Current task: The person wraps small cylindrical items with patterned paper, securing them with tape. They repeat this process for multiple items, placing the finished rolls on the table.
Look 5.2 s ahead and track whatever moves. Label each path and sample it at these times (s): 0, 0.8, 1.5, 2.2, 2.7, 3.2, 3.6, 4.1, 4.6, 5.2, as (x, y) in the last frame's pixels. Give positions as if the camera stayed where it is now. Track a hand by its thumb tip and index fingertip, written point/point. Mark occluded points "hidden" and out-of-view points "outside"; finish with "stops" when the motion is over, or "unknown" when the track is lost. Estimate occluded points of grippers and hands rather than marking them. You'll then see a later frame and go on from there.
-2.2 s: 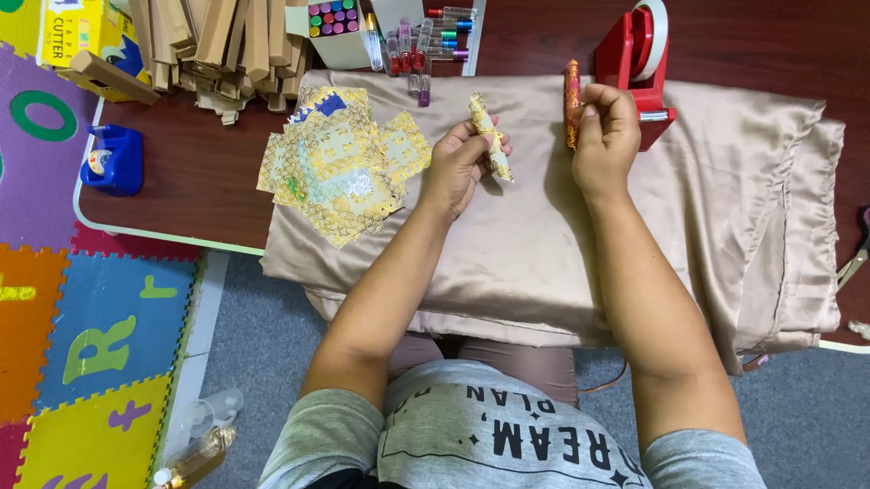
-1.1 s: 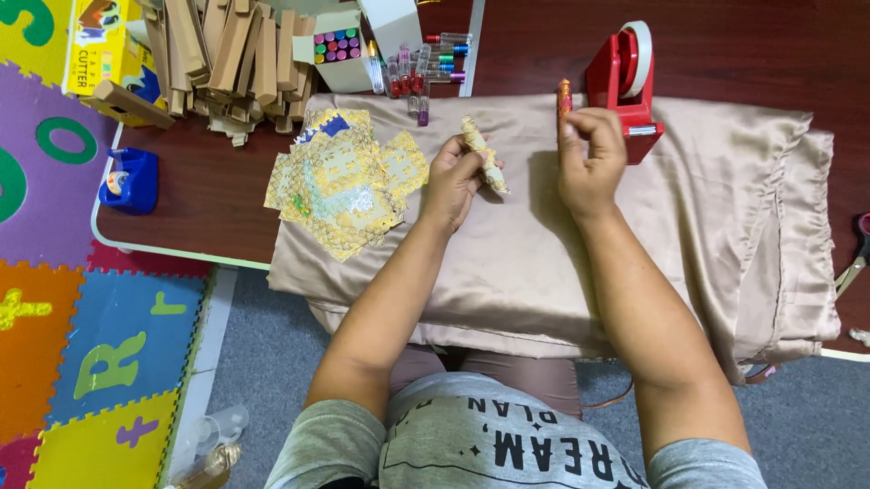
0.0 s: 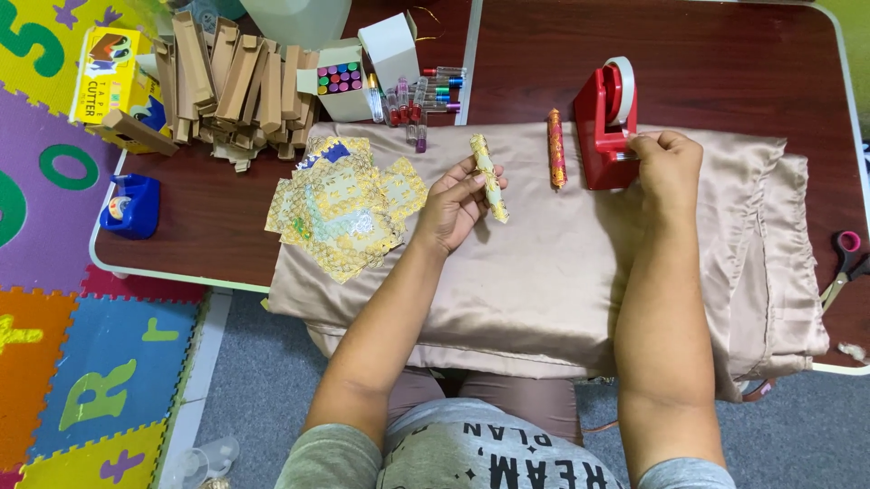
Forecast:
piece of clear tape: (627, 130) (641, 148) (632, 180) (567, 198) (492, 172) (494, 176) hidden hidden hidden hidden
right hand: (631, 137)/(633, 145) (650, 147)/(652, 147) (624, 183)/(622, 197) (584, 185)/(573, 195) (491, 171)/(510, 140) (493, 173)/(517, 136) (497, 174)/(524, 133) (503, 166)/(525, 134) (503, 171)/(504, 181) (498, 174)/(508, 182)

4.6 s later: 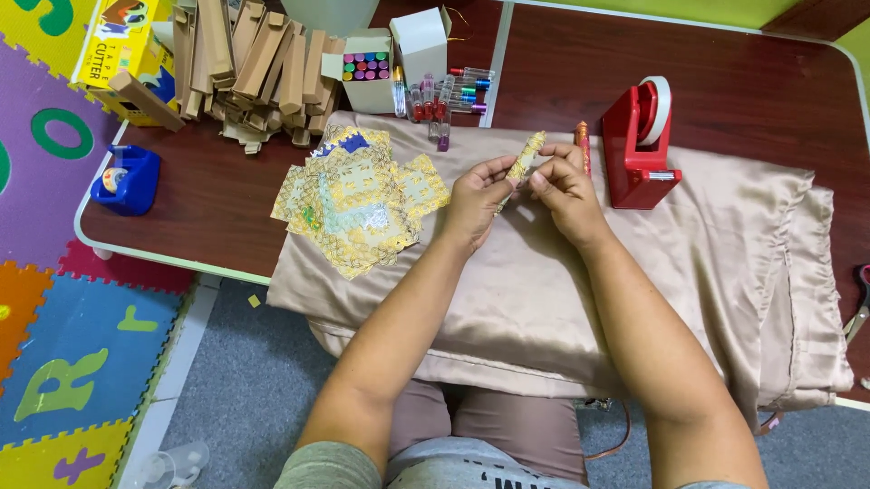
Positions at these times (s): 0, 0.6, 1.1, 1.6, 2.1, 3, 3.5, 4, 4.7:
yellow patterned paper-wrapped roll: (518, 170) (527, 171) (521, 178) (525, 184) (529, 185) (529, 182) (519, 178) (519, 178) (514, 172)
left hand: (520, 181)/(513, 157) (523, 187)/(521, 161) (522, 179)/(517, 163) (526, 183)/(524, 167) (526, 185)/(528, 171) (529, 184)/(532, 169) (518, 177)/(519, 161) (521, 178)/(517, 162) (517, 174)/(508, 156)
right hand: (533, 176)/(531, 187) (526, 180)/(535, 189) (521, 183)/(532, 188) (530, 188)/(540, 184) (529, 194)/(538, 188) (534, 182)/(549, 190) (551, 163)/(541, 162) (541, 170)/(543, 176) (539, 174)/(542, 165)

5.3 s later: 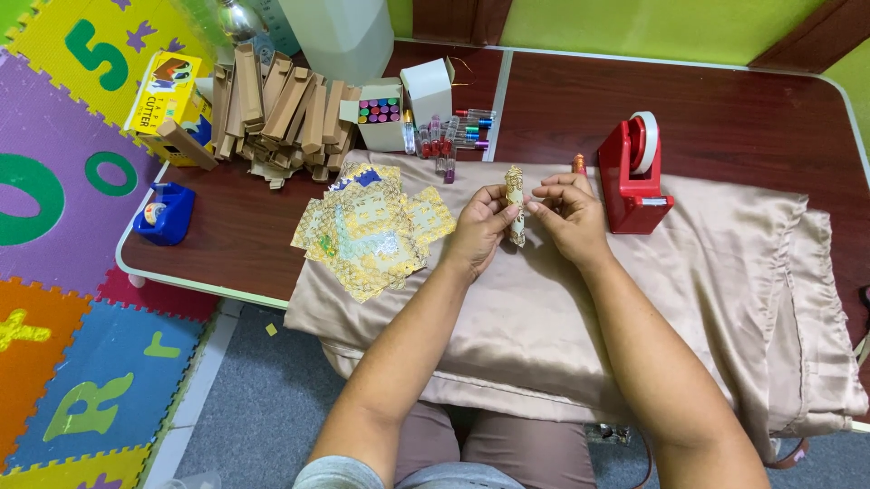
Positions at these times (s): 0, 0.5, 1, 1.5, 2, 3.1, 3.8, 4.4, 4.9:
right hand: (531, 203)/(537, 189) (529, 203)/(535, 192) (531, 203)/(534, 194) (532, 204)/(534, 194) (533, 201)/(536, 191) (533, 206)/(534, 209) (528, 207)/(531, 204) (516, 219)/(525, 212) (513, 226)/(523, 217)

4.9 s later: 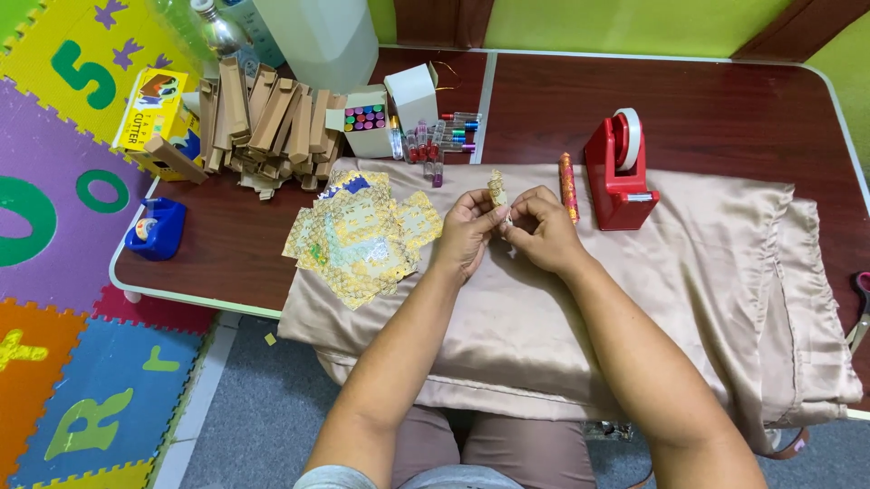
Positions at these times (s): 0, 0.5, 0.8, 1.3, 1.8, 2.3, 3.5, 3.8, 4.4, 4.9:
yellow patterned paper-wrapped roll: (502, 206) (501, 200) (499, 200) (514, 194) (577, 166) (583, 181) (588, 191) stops
square patterned paper sheet with pale back: (360, 232) (360, 232) (360, 232) (360, 232) (360, 232) (360, 232) (365, 234) (376, 223) (522, 209) (516, 206)
left hand: (508, 208)/(495, 191) (505, 202)/(493, 193) (498, 198)/(490, 190) (504, 202)/(502, 193) (499, 204)/(499, 199) (497, 207)/(498, 201) (381, 219)/(369, 210) (375, 201)/(374, 202) (503, 210)/(502, 199) (495, 207)/(493, 202)
right hand: (503, 228)/(513, 219) (495, 234)/(514, 214) (494, 241)/(513, 207) (513, 214)/(525, 196) (578, 190)/(583, 184) (581, 186)/(586, 186) (515, 219)/(516, 214) (514, 219)/(516, 215) (532, 203)/(531, 200) (528, 202)/(531, 191)

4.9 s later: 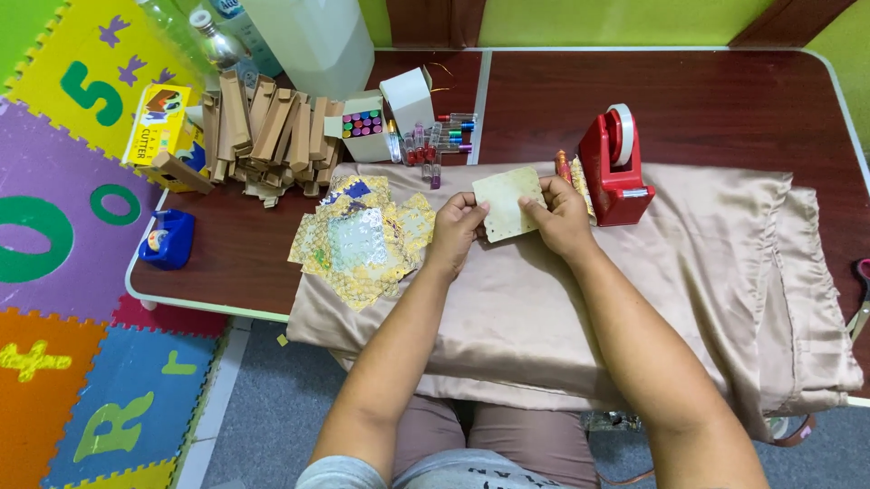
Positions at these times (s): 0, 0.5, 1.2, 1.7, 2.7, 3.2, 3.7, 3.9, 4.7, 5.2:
clear vial with purple cap: (435, 174) (435, 174) (435, 174) (435, 174) (435, 174) (435, 174) (435, 174) (435, 174) (446, 164) (457, 171)
left hand: (489, 205)/(488, 200) (493, 217)/(478, 193) (487, 215)/(471, 193) (472, 194)/(468, 182) (494, 210)/(486, 197) (483, 206)/(482, 190) (473, 205)/(466, 190) (484, 198)/(474, 186) (440, 181)/(435, 170) (467, 172)/(474, 164)
right hand: (522, 199)/(525, 188) (521, 206)/(525, 181) (514, 205)/(513, 168) (510, 215)/(503, 205) (516, 216)/(512, 204) (524, 213)/(517, 194) (527, 194)/(523, 186) (521, 208)/(515, 191) (510, 225)/(507, 205) (513, 206)/(525, 164)

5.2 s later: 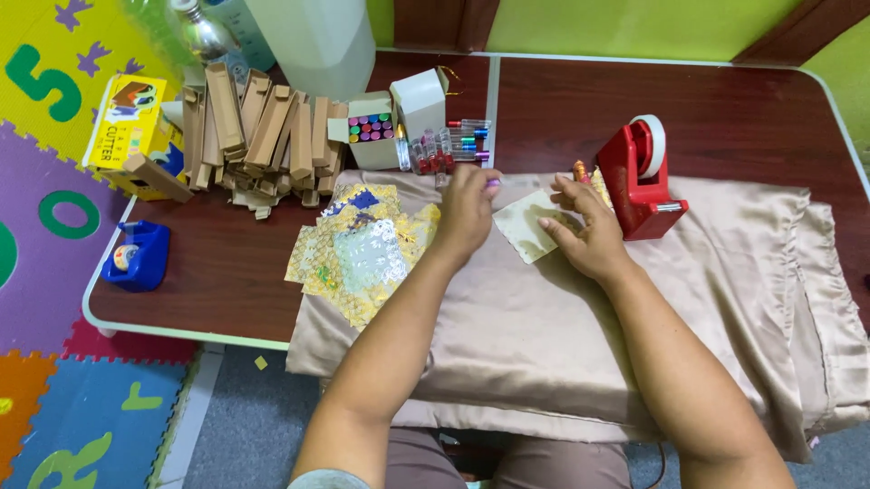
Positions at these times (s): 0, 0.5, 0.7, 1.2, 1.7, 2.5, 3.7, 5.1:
clear vial with purple cap: (481, 185) (552, 200) (576, 188) (531, 234) stops
left hand: (492, 186)/(499, 178) (526, 230)/(518, 182) (531, 254)/(535, 213) (494, 208)/(520, 194) (508, 248)/(512, 241) (518, 254)/(514, 240) (521, 258)/(519, 238) (525, 250)/(520, 236)
right hand: (541, 222)/(555, 178) (552, 213)/(553, 196) (574, 198)/(573, 183) (532, 242)/(532, 229) (535, 257)/(532, 243) (531, 257)/(529, 243) (530, 254)/(533, 246) (532, 251)/(531, 240)

